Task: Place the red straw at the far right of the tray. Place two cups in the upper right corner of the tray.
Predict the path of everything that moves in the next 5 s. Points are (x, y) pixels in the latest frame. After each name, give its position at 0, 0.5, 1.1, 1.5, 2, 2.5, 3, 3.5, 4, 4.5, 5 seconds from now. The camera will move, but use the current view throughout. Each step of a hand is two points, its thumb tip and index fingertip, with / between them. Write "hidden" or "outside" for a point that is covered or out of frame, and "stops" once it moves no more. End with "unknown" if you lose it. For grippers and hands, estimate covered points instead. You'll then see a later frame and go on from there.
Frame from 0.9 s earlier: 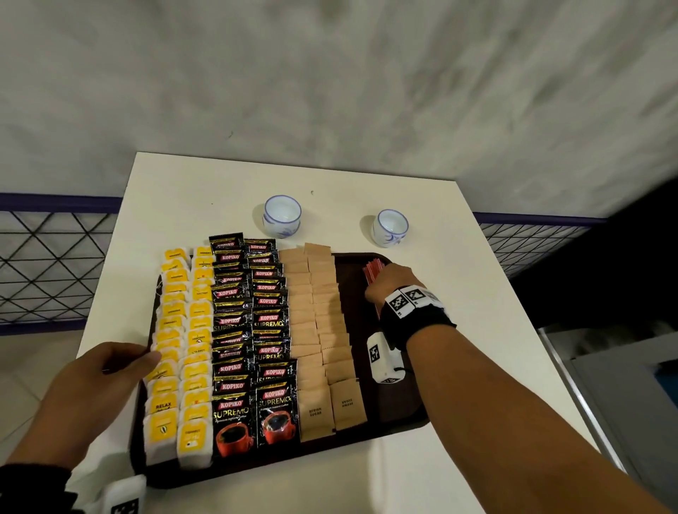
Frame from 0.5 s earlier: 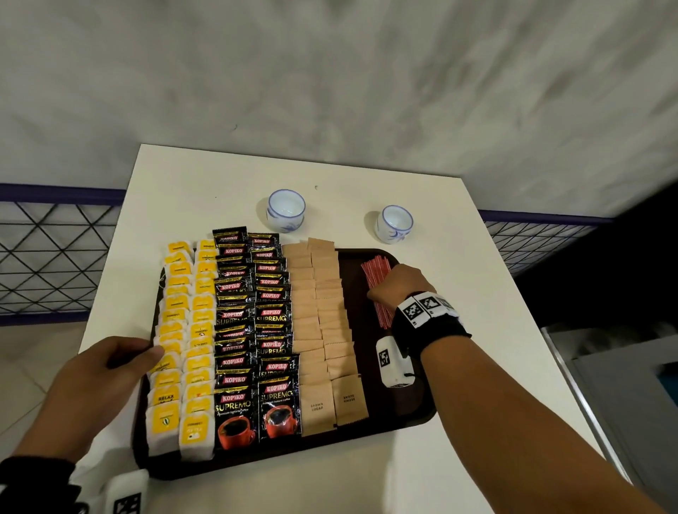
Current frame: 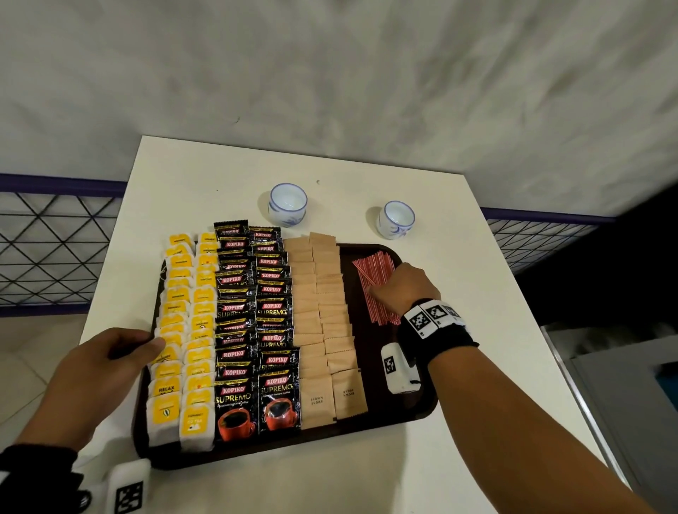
bunch of red straws: (378, 286) (377, 288) (370, 294) (371, 294) (378, 287) (378, 285) (376, 287) (378, 289) (420, 295) stops
left hand: (159, 339)/(151, 342) (160, 338)/(153, 342) (158, 339)/(153, 341) (159, 338)/(154, 341) (161, 337)/(156, 341) (161, 337)/(155, 339) (161, 334)/(156, 337) (157, 333)/(159, 330) (139, 348)/(147, 330) (189, 340)/(198, 324) (191, 345)/(200, 335)
right hand: (371, 288)/(392, 288) (379, 278)/(383, 281) (369, 275)/(370, 272) (365, 278)/(370, 278) (380, 339)/(362, 298) (369, 324)/(357, 295) (354, 303)/(348, 282) (368, 291)/(366, 273) (422, 313)/(412, 314) (448, 322)/(440, 323) (387, 225)/(383, 197)

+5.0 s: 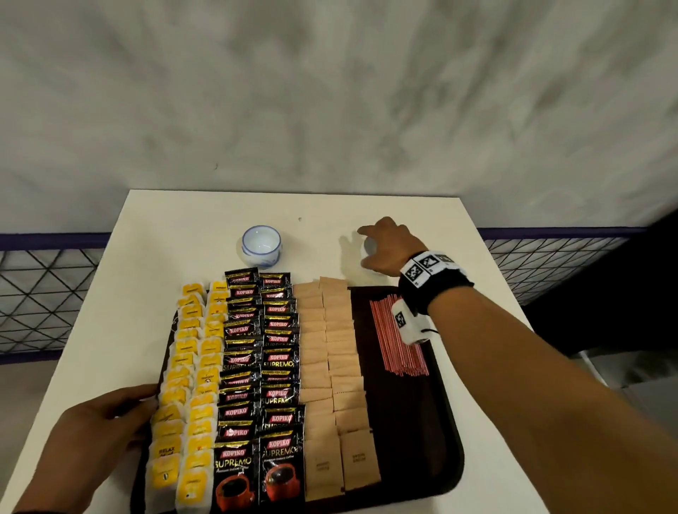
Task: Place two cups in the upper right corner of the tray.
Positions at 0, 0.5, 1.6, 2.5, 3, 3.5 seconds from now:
blue and white cup: (373, 249) (455, 291) hidden (468, 372) stops
blue and white cup: (261, 245) (261, 245) (261, 245) (417, 255) (450, 316) (449, 326)
left hand: (153, 404)/(161, 393) (146, 406)/(153, 391) (151, 404)/(162, 393) (150, 403)/(161, 393) (127, 409)/(123, 395) (144, 396)/(150, 392)
right hand: (366, 261)/(362, 231) (450, 307)/(446, 277) (307, 261)/(304, 229) (416, 268)/(412, 242) (446, 336)/(438, 293) (444, 344)/(437, 300)

